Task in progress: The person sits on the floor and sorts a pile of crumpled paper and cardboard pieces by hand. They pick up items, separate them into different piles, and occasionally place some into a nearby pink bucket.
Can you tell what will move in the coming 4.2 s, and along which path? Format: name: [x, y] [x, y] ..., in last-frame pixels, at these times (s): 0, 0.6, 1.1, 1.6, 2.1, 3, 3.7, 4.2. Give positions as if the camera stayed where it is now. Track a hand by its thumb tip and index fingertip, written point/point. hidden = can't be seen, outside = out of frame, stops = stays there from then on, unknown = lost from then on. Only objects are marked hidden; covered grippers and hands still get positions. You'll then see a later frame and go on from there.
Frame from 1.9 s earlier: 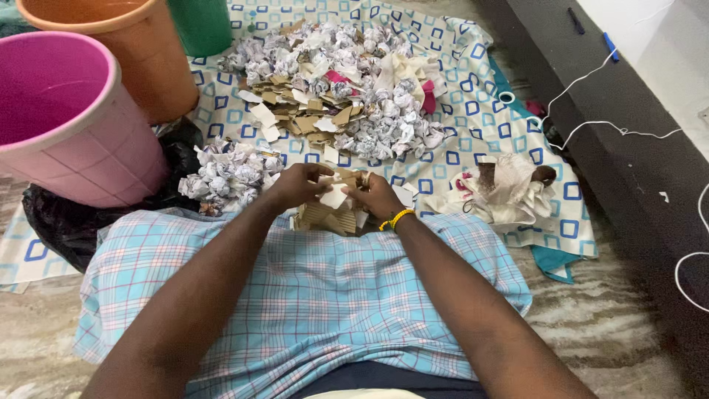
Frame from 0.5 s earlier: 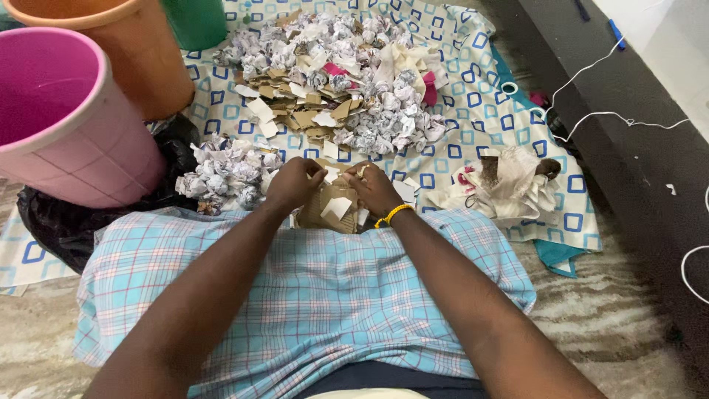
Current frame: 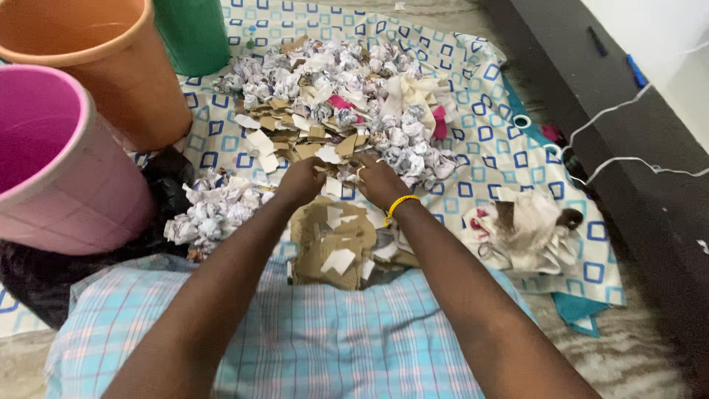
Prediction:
large brown cardboard piece: [347, 145] [344, 142] [355, 128] [375, 105] [356, 121] [341, 237] [343, 243] [344, 246]
left hand: [326, 174]/[324, 167] [317, 160]/[312, 156] [324, 152]/[326, 148] [347, 118]/[357, 121] [343, 130]/[346, 127] [331, 226]/[337, 214] stops
right hand: [361, 183]/[360, 179] [347, 179]/[347, 176] [361, 156]/[360, 141] [384, 124]/[385, 111] [368, 139]/[390, 114] [360, 232]/[362, 217] [361, 228]/[365, 220] [364, 229]/[367, 222]

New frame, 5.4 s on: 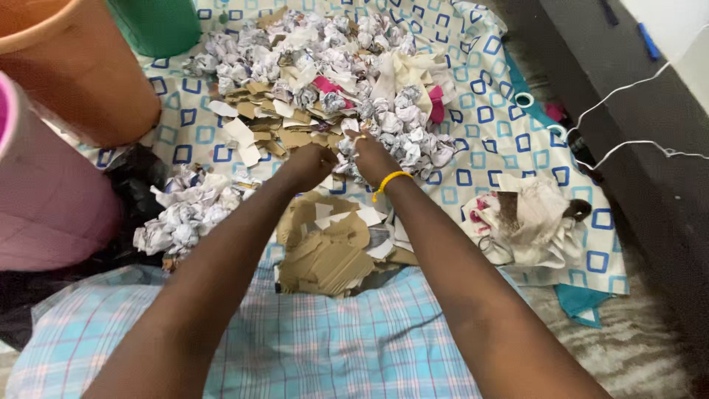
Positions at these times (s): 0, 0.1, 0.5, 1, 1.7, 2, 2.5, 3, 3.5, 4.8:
handful of crumpled paper balls: hidden [348, 159] [367, 145] [383, 157] [364, 119] [346, 79] [262, 118] [199, 184] [202, 194] [204, 191]
left hand: [331, 166]/[335, 164] [343, 174]/[347, 169] [353, 161]/[352, 146] [381, 178]/[377, 148] [349, 102]/[350, 116] [325, 70]/[336, 80] [229, 112]/[241, 117] [189, 182]/[179, 165] [192, 190]/[193, 185] [180, 176]/[183, 174]
right hand: [357, 154]/[342, 127] [356, 144]/[351, 128] [372, 144]/[369, 131] [392, 149]/[393, 137] [381, 123]/[382, 111] [364, 80]/[364, 66] [284, 115]/[292, 98] [222, 191]/[210, 177] [223, 215]/[207, 189] [228, 203]/[216, 182]

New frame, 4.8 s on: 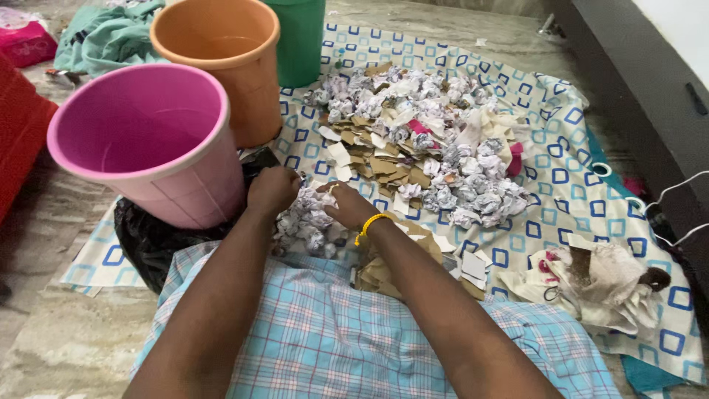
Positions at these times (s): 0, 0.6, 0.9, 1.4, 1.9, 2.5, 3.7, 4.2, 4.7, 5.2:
handful of crumpled printed paper balls: hidden hidden hidden [462, 154] [450, 134] [443, 110] [302, 196] [301, 201] [309, 205] hidden
left hand: [298, 181]/[298, 180] [388, 165]/[384, 162] [426, 156]/[431, 135] [414, 156]/[417, 137] [436, 136]/[432, 120] [432, 118]/[430, 99] [293, 205]/[294, 196] [286, 210]/[292, 206] [309, 198]/[312, 192] [370, 182]/[373, 177]
right hand: [325, 210]/[319, 192] [427, 185]/[430, 172] [460, 169]/[461, 153] [460, 158]/[467, 149] [463, 144]/[474, 126] [456, 123]/[460, 104] [312, 218]/[304, 199] [310, 221]/[315, 207] [317, 213]/[311, 201] [395, 194]/[390, 188]

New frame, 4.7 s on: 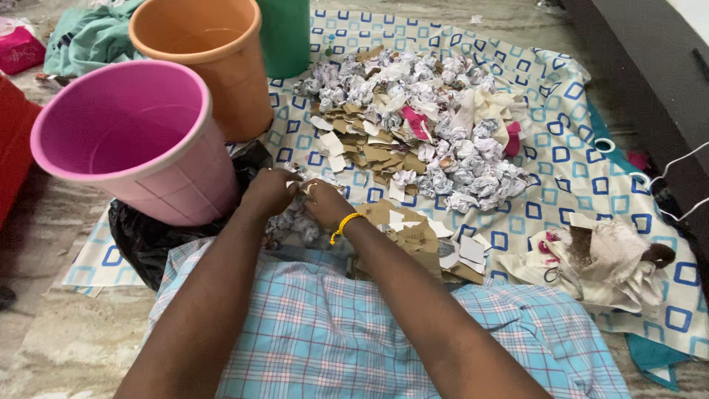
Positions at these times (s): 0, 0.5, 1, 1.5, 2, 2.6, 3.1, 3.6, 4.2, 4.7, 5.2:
crumpled white paper ball: hidden hidden [491, 174] [510, 169] [510, 138] [439, 91] [311, 159] [301, 193] [301, 191] [304, 196] [304, 196]
crumpled printed paper ball: hidden hidden hidden [467, 175] [454, 135] [380, 100] [273, 168] [275, 182] [279, 186] stops
left hand: [297, 187]/[301, 181] [357, 167]/[361, 163] [478, 205]/[480, 181] [468, 180]/[471, 170] [457, 136]/[454, 124] [371, 95]/[377, 93] [279, 170]/[276, 166] [282, 199]/[274, 195] [284, 194]/[274, 185] [274, 201]/[269, 196] [279, 192]/[273, 180]
right hand: [306, 201]/[300, 190] [385, 179]/[380, 174] [485, 180]/[494, 159] [500, 175]/[515, 158] [507, 144]/[519, 130] [441, 100]/[447, 86] [310, 167]/[314, 150] [304, 202]/[302, 186] [304, 204]/[303, 182] [307, 209]/[310, 189] [309, 206]/[315, 184]

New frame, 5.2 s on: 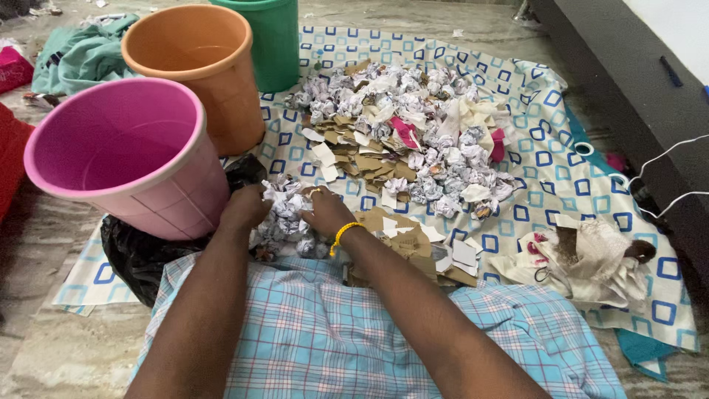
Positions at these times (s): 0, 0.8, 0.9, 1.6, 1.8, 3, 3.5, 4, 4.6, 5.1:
crumpled white tissue: hidden [380, 114] [380, 114] [380, 114] [432, 112] [439, 89] [356, 137] [277, 195] [271, 203] [296, 180]
left hand: [271, 202]/[264, 191] [284, 169]/[281, 161] [305, 160]/[303, 151] [384, 133]/[386, 126] [383, 127]/[385, 123] [396, 90]/[398, 90] [342, 135]/[342, 137] [271, 181]/[279, 180] [275, 201]/[274, 196] [312, 168]/[308, 158]
right hand: [302, 215]/[307, 193] [326, 195]/[333, 176] [350, 187]/[362, 179] [404, 145]/[408, 134] [423, 137]/[423, 130] [447, 97]/[453, 87] [367, 125]/[358, 125] [284, 193]/[293, 187] [277, 219]/[281, 211] [346, 193]/[338, 193]

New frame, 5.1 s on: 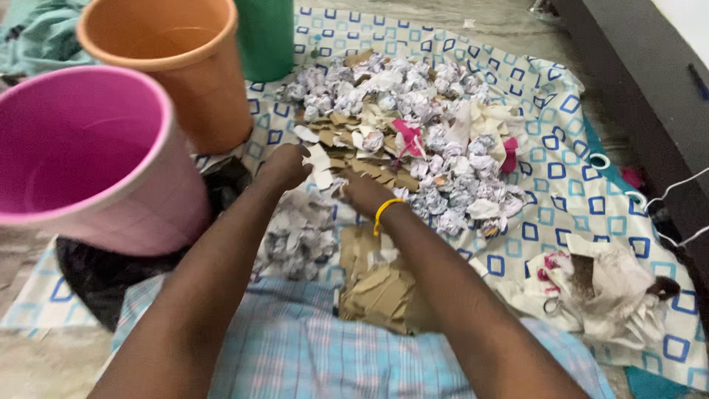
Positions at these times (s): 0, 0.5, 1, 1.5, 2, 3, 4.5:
bunch of brown and white cardboard scraps: [322, 166] [336, 160] [353, 162] [364, 164] [367, 152] [378, 160] [429, 118]
left hand: [310, 169]/[307, 157] [331, 166]/[330, 154] [348, 178]/[328, 151] [352, 164]/[342, 150] [349, 140]/[337, 137] [353, 151]/[359, 155] [413, 123]/[415, 121]
right hand: [347, 199]/[338, 197] [361, 175]/[360, 172] [367, 170]/[372, 164] [422, 149]/[431, 128] [382, 206]/[393, 193] [398, 173]/[397, 150] [425, 123]/[425, 118]

